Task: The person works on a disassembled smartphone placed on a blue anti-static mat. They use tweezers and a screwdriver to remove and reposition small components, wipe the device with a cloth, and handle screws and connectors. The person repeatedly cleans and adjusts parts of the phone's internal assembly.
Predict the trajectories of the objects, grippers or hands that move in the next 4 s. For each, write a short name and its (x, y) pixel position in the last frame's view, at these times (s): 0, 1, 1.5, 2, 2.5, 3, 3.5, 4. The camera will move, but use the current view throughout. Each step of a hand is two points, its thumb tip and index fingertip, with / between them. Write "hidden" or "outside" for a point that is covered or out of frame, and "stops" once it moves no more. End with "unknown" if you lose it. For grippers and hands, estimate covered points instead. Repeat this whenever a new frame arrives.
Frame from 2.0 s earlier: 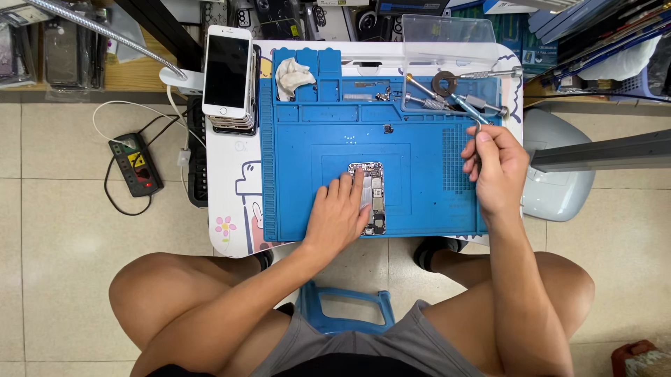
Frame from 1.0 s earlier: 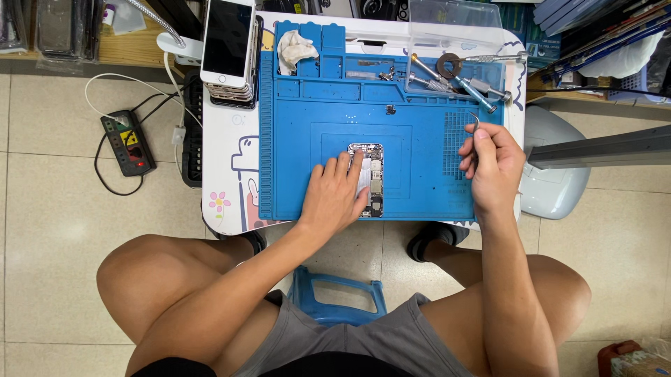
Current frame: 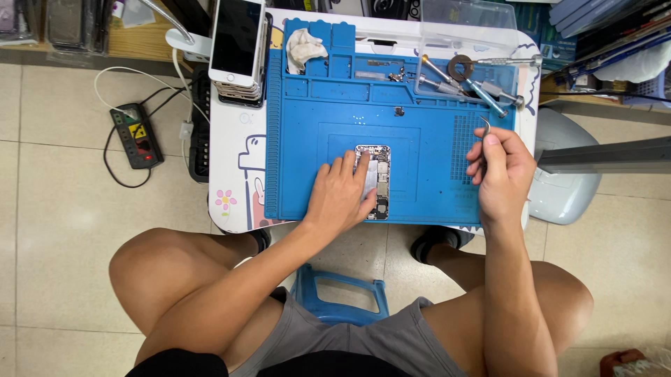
curved metal tweezers: (489, 129) (524, 87) (474, 112) (430, 126) (408, 151) (395, 154) (391, 149) (388, 149)
left hand: (373, 193)/(366, 154) (370, 183)/(365, 154) (370, 179)/(367, 155) (376, 178)/(372, 153) stops
right hand: (491, 136)/(476, 132) (527, 95)/(514, 95) (479, 114)/(467, 112) (429, 127)/(422, 125) (400, 147)/(398, 147) (385, 158)/(385, 154) (378, 153)/(383, 156) (375, 155)/(383, 157)

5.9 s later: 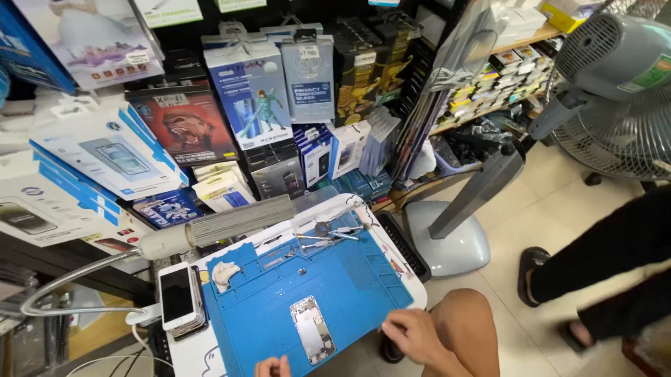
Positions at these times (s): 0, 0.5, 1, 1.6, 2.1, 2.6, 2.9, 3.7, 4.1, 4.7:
curved metal tweezers: hidden hidden (398, 343) (391, 329) (388, 318) (390, 330) (394, 332) (382, 308) (369, 264) (343, 265)
right hand: (376, 331)/(386, 342) outside (411, 342)/(406, 358) (397, 320)/(395, 340) (390, 309)/(390, 329) (400, 319)/(394, 335) (401, 323)/(396, 338) (384, 308)/(374, 309) (374, 268)/(365, 262) (342, 268)/(342, 263)

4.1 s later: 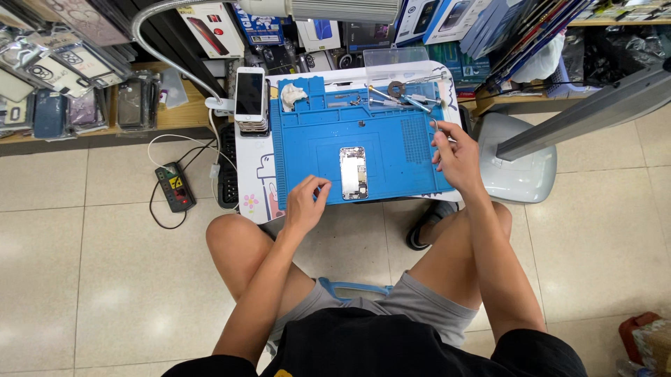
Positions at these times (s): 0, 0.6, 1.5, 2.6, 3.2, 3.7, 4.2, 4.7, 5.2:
curved metal tweezers: (436, 128) (407, 125) (402, 130) (379, 135) (364, 146) stops
left hand: (329, 183)/(331, 186) (349, 174)/(343, 152) (350, 173)/(346, 153) (362, 170)/(353, 150) stops
right hand: (439, 133)/(432, 125) (405, 127)/(405, 124) (401, 133)/(404, 131) (378, 139)/(377, 136) (365, 146)/(365, 147) (363, 146)/(363, 147) (363, 146)/(364, 147) (365, 148)/(364, 149) (364, 152)/(363, 153)

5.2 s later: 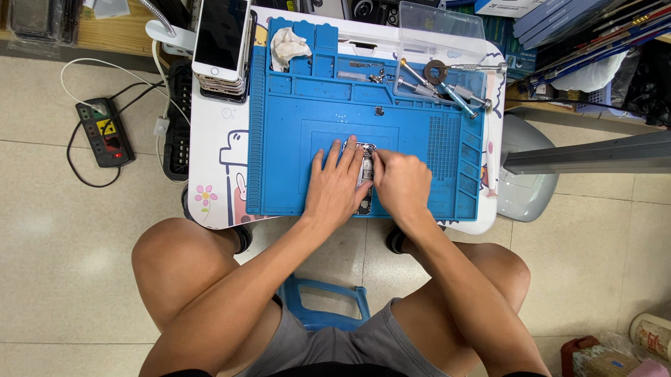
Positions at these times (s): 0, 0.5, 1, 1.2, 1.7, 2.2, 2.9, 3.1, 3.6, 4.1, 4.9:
curved metal tweezers: (374, 150) (371, 150) (373, 149) (375, 150) (431, 131) (428, 132) (477, 105) (461, 113) (465, 108) (464, 143) (440, 156)
crumpled white cloth: (288, 48) (288, 48) (288, 48) (288, 48) (288, 48) (288, 48) (288, 48) (288, 48) (288, 48) (304, 47) (379, 303)
left hand: (371, 184)/(362, 149) (367, 185)/(362, 149) (367, 185)/(366, 148) (370, 184)/(367, 148) (374, 182)/(370, 150) (371, 178)/(369, 152) (314, 108)/(316, 118) (292, 117)/(303, 135) (315, 121)/(317, 135) (299, 52)/(290, 47) (352, 291)/(356, 294)
right hand: (378, 158)/(375, 157) (377, 157)/(379, 161) (378, 155)/(377, 158) (378, 156)/(378, 158) (432, 143)/(415, 143) (425, 125)/(426, 115) (460, 99)/(451, 102) (448, 106)/(439, 109) (453, 100)/(445, 100) (451, 138)/(444, 127) (386, 324)/(381, 291)

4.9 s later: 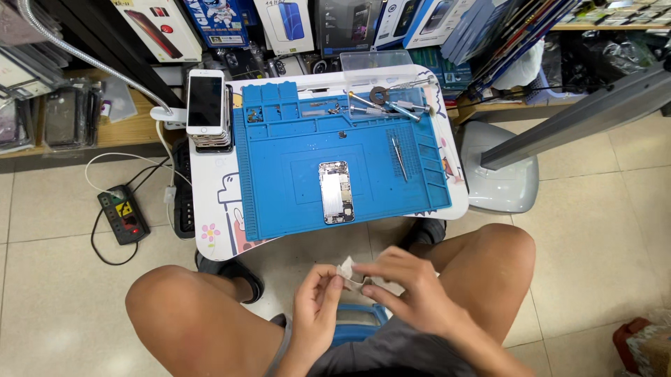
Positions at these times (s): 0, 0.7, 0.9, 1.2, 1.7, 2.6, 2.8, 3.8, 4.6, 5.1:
crumpled white cloth: (362, 280) (377, 346) (382, 342) (379, 338) (386, 335) (395, 276) (390, 237) (364, 206) (351, 211) (357, 228)
left hand: (338, 276)/(344, 281) (368, 346)/(385, 349) (361, 353)/(387, 356) (366, 363)/(387, 345) (376, 357)/(381, 341) (392, 331)/(398, 284) (382, 281)/(391, 238) (364, 251)/(368, 206) (346, 216)/(350, 206) (348, 220)/(344, 241)
right hand: (365, 289)/(357, 264) (378, 350)/(381, 337) (380, 346)/(390, 345) (383, 347)/(379, 332) (387, 311)/(400, 341) (397, 261)/(408, 290) (393, 219)/(401, 250) (367, 194)/(379, 222) (352, 208)/(351, 219) (359, 220)/(356, 227)

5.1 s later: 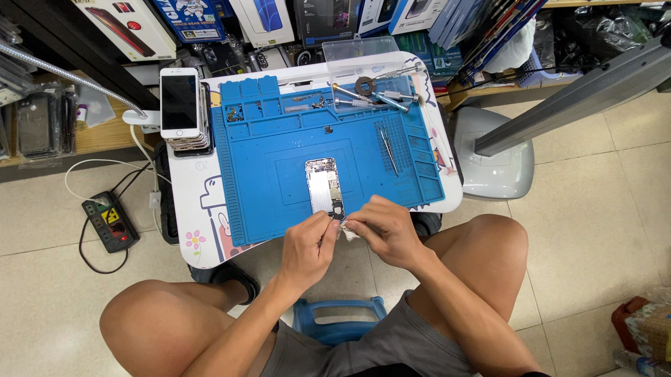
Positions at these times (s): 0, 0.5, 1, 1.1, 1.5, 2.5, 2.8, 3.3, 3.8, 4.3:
crumpled white cloth: (346, 227) (349, 217) (346, 227) (346, 230) (356, 230) (343, 224) (352, 225) (349, 232) (336, 223) (269, 199)
left hand: (337, 219)/(334, 240) (338, 218)/(334, 215) (345, 227)/(337, 201) (351, 234)/(352, 221) (340, 220)/(340, 239) (337, 227)/(337, 223) (337, 231)/(324, 237) (339, 235)/(335, 236) (324, 218)/(324, 220) (249, 188)/(258, 206)
right hand: (347, 219)/(344, 226) (358, 211)/(353, 207) (352, 217)/(351, 222) (352, 213)/(353, 224) (349, 222)/(356, 213) (348, 216)/(350, 229) (359, 217)/(355, 220) (344, 219)/(343, 228) (340, 212)/(334, 212) (392, 146)/(401, 145)

